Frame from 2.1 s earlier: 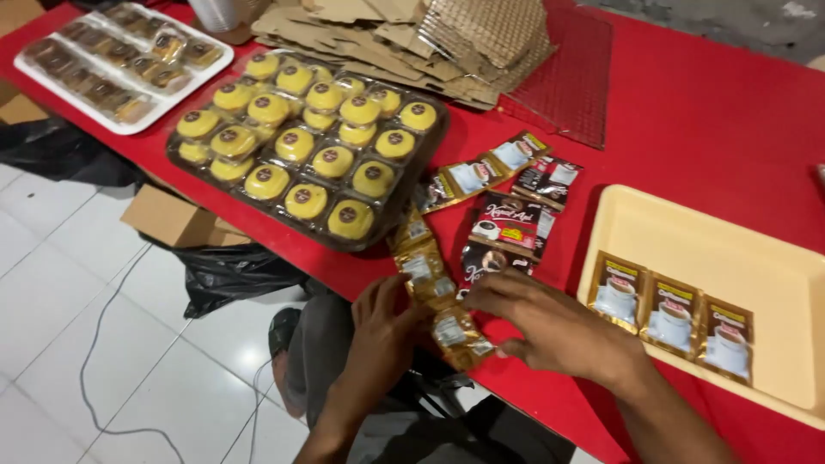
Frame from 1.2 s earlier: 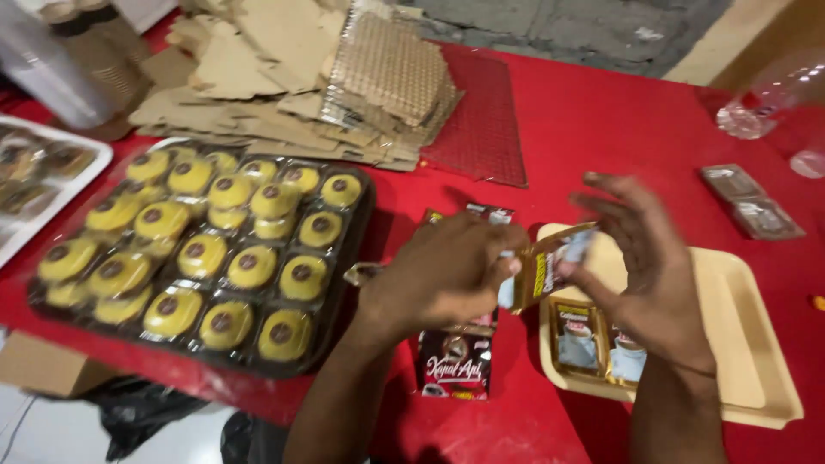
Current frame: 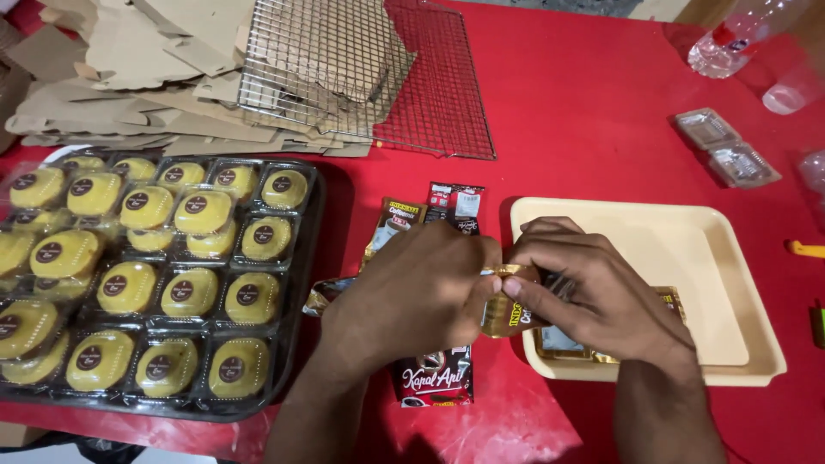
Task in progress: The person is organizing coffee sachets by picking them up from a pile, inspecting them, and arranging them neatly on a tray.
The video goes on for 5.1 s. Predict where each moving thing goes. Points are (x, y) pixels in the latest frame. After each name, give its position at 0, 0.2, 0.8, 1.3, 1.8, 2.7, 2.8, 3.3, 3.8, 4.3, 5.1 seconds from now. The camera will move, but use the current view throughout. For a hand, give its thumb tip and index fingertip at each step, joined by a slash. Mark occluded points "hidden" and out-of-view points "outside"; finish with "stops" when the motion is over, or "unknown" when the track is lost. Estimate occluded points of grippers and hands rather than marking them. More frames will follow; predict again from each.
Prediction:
strip of gold Coffeemix sachets: (384, 242) (384, 238) (391, 219) (390, 213) (385, 242) (389, 226) (390, 228) (383, 248) (390, 225) (422, 262) (364, 284)
single gold Coffeemix sachet: (526, 307) (528, 299) (541, 298) (537, 291) (530, 292) (538, 285) (537, 286) (527, 293) (538, 281) (568, 260) (557, 268)
left hand: (497, 274)/(470, 289) (496, 270)/(473, 283) (515, 266)/(493, 279) (515, 256)/(497, 266) (501, 300)/(484, 297) (511, 293)/(505, 270) (509, 302)/(503, 274) (492, 335)/(484, 285) (500, 306)/(484, 274) (450, 295)/(449, 281) (564, 300)/(528, 291)
right hand: (499, 283)/(520, 296) (507, 275)/(520, 293) (521, 265)/(518, 278) (523, 257)/(512, 263) (496, 317)/(517, 318) (502, 299)/(509, 309) (503, 302)/(514, 310) (500, 325)/(553, 323) (500, 306)/(491, 300) (530, 276)/(517, 263) (553, 260)/(547, 256)

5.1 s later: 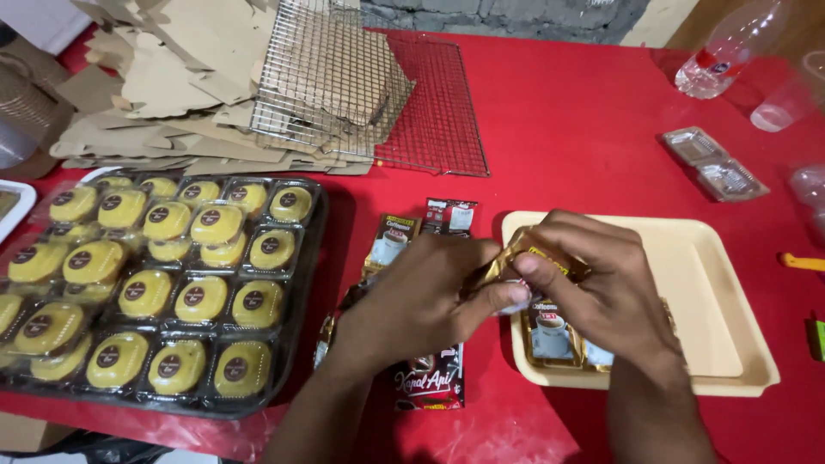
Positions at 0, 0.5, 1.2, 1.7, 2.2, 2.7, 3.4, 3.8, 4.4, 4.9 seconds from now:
single gold Coffeemix sachet: (522, 264) (520, 343) (506, 335) (441, 316) (442, 298) (478, 246) (518, 246) (520, 265) (525, 258) (554, 282)
left hand: (525, 291)/(499, 287) (478, 364)/(476, 389) (453, 363)/(461, 375) (397, 299)/(442, 238) (412, 281)/(438, 231) (456, 222)/(473, 228) (516, 218)/(518, 233) (528, 252)/(501, 258) (526, 269)/(502, 277) (548, 274)/(527, 284)
right hand: (518, 256)/(516, 255) (523, 282)/(523, 299) (514, 273)/(555, 304) (593, 358)/(654, 243) (578, 365)/(625, 255) (509, 251)/(493, 253) (542, 221)/(537, 237) (545, 247)/(546, 264) (542, 244)/(557, 236) (565, 237)/(562, 246)

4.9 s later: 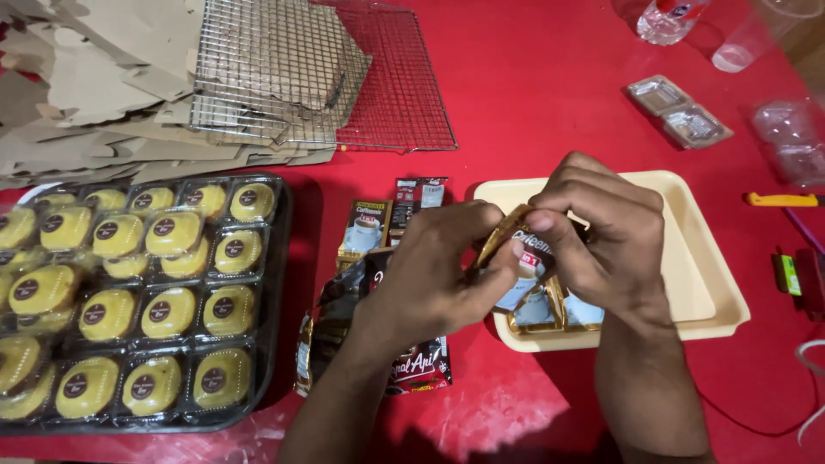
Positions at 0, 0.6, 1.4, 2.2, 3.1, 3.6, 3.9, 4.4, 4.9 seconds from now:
single gold Coffeemix sachet: (521, 258) (519, 273) (526, 270) (498, 243) (485, 236) (502, 237) (489, 235) (507, 240) (495, 246)
left hand: (515, 250)/(493, 263) (516, 240)/(494, 258) (520, 243)/(499, 266) (524, 254)/(484, 276) (515, 238)/(527, 210) (530, 250)/(516, 265) (514, 243)/(462, 252) (521, 248)/(542, 215) (501, 255)/(496, 257)
right hand: (527, 210)/(527, 219) (518, 221)/(523, 237) (536, 207)/(535, 228) (527, 220)/(548, 244) (534, 215)/(524, 217) (543, 200)/(549, 227) (527, 206)/(527, 226) (546, 198)/(542, 210) (512, 219)/(517, 240)

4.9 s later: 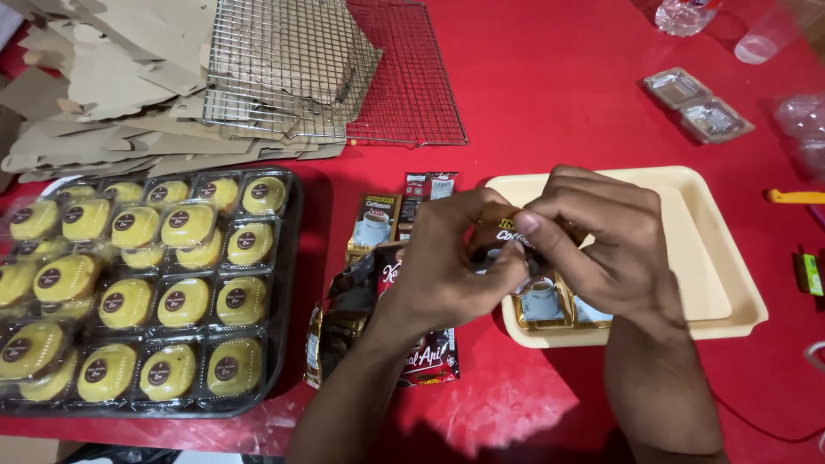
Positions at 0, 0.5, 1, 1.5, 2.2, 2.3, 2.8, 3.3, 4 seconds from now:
single gold Coffeemix sachet: (503, 240) (490, 236) (498, 238) (508, 226) (579, 146) (607, 289) (570, 223) (546, 181) (501, 241)
left hand: (509, 249)/(504, 251) (525, 246)/(503, 241) (526, 253)/(496, 267) (527, 244)/(524, 238) (427, 245)/(425, 189) (427, 236)/(420, 192) (426, 240)/(422, 193) (449, 235)/(441, 191) (531, 261)/(509, 213)
right hand: (520, 213)/(525, 234) (508, 210)/(515, 219) (525, 211)/(524, 212) (548, 195)/(549, 212) (546, 167)/(556, 166) (602, 273)/(609, 297) (583, 293)/(558, 309) (534, 212)/(537, 203) (514, 234)/(522, 238)

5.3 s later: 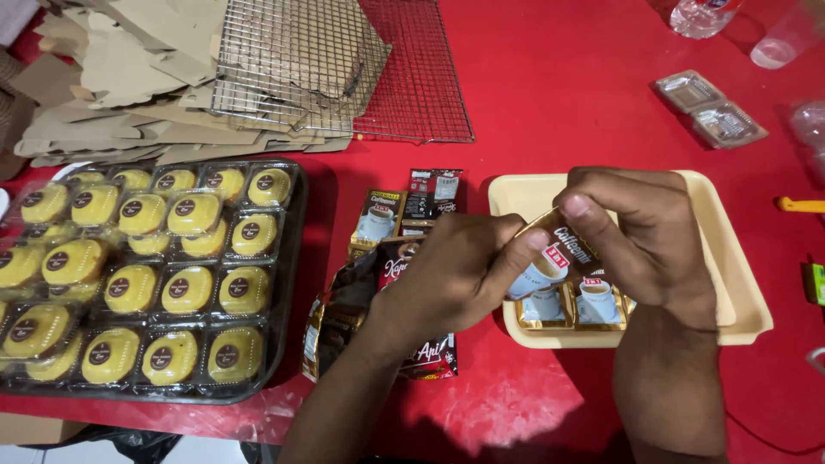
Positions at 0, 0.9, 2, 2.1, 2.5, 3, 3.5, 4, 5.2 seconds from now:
single gold Coffeemix sachet: (541, 258) (498, 265) (487, 285) (489, 283) (513, 294) (504, 262) (506, 244) (608, 254) (722, 287)
left hand: (542, 240)/(543, 273) (455, 266)/(458, 253) (447, 289)/(440, 290) (446, 287)/(442, 280) (491, 316)/(504, 319) (485, 306)/(492, 292) (504, 262)/(514, 257) (583, 303)/(556, 305) (579, 398)/(563, 402)
right hand: (567, 199)/(566, 229) (532, 212)/(514, 229) (541, 225)/(532, 235) (540, 226)/(532, 238) (542, 223)/(539, 235) (535, 215)/(533, 235) (537, 197)/(549, 243) (651, 222)/(631, 233) (746, 261)/(735, 266)

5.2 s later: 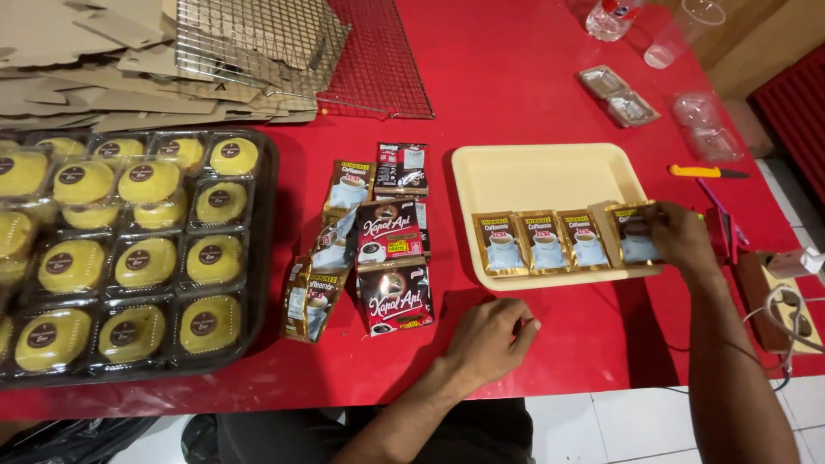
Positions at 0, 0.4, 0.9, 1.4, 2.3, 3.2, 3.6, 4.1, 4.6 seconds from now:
single gold Coffeemix sachet: (635, 235) (623, 235) (617, 236) (618, 233) (615, 233) (625, 212) (478, 235) (471, 238) (474, 245)
left hand: (537, 324)/(524, 330) (536, 325)/(524, 330) (537, 326)/(525, 327) (535, 325)/(523, 327) (534, 326)/(524, 327) (552, 309)/(547, 315) (498, 207)/(489, 211) (472, 192)/(438, 217) (487, 201)/(473, 220)
right hand: (651, 210)/(644, 217) (640, 227)/(633, 227) (612, 244)/(620, 224) (608, 239)/(633, 232) (614, 237)/(620, 233) (652, 223)/(645, 215) (510, 266)/(507, 247) (511, 259)/(502, 275) (517, 263)/(503, 283)

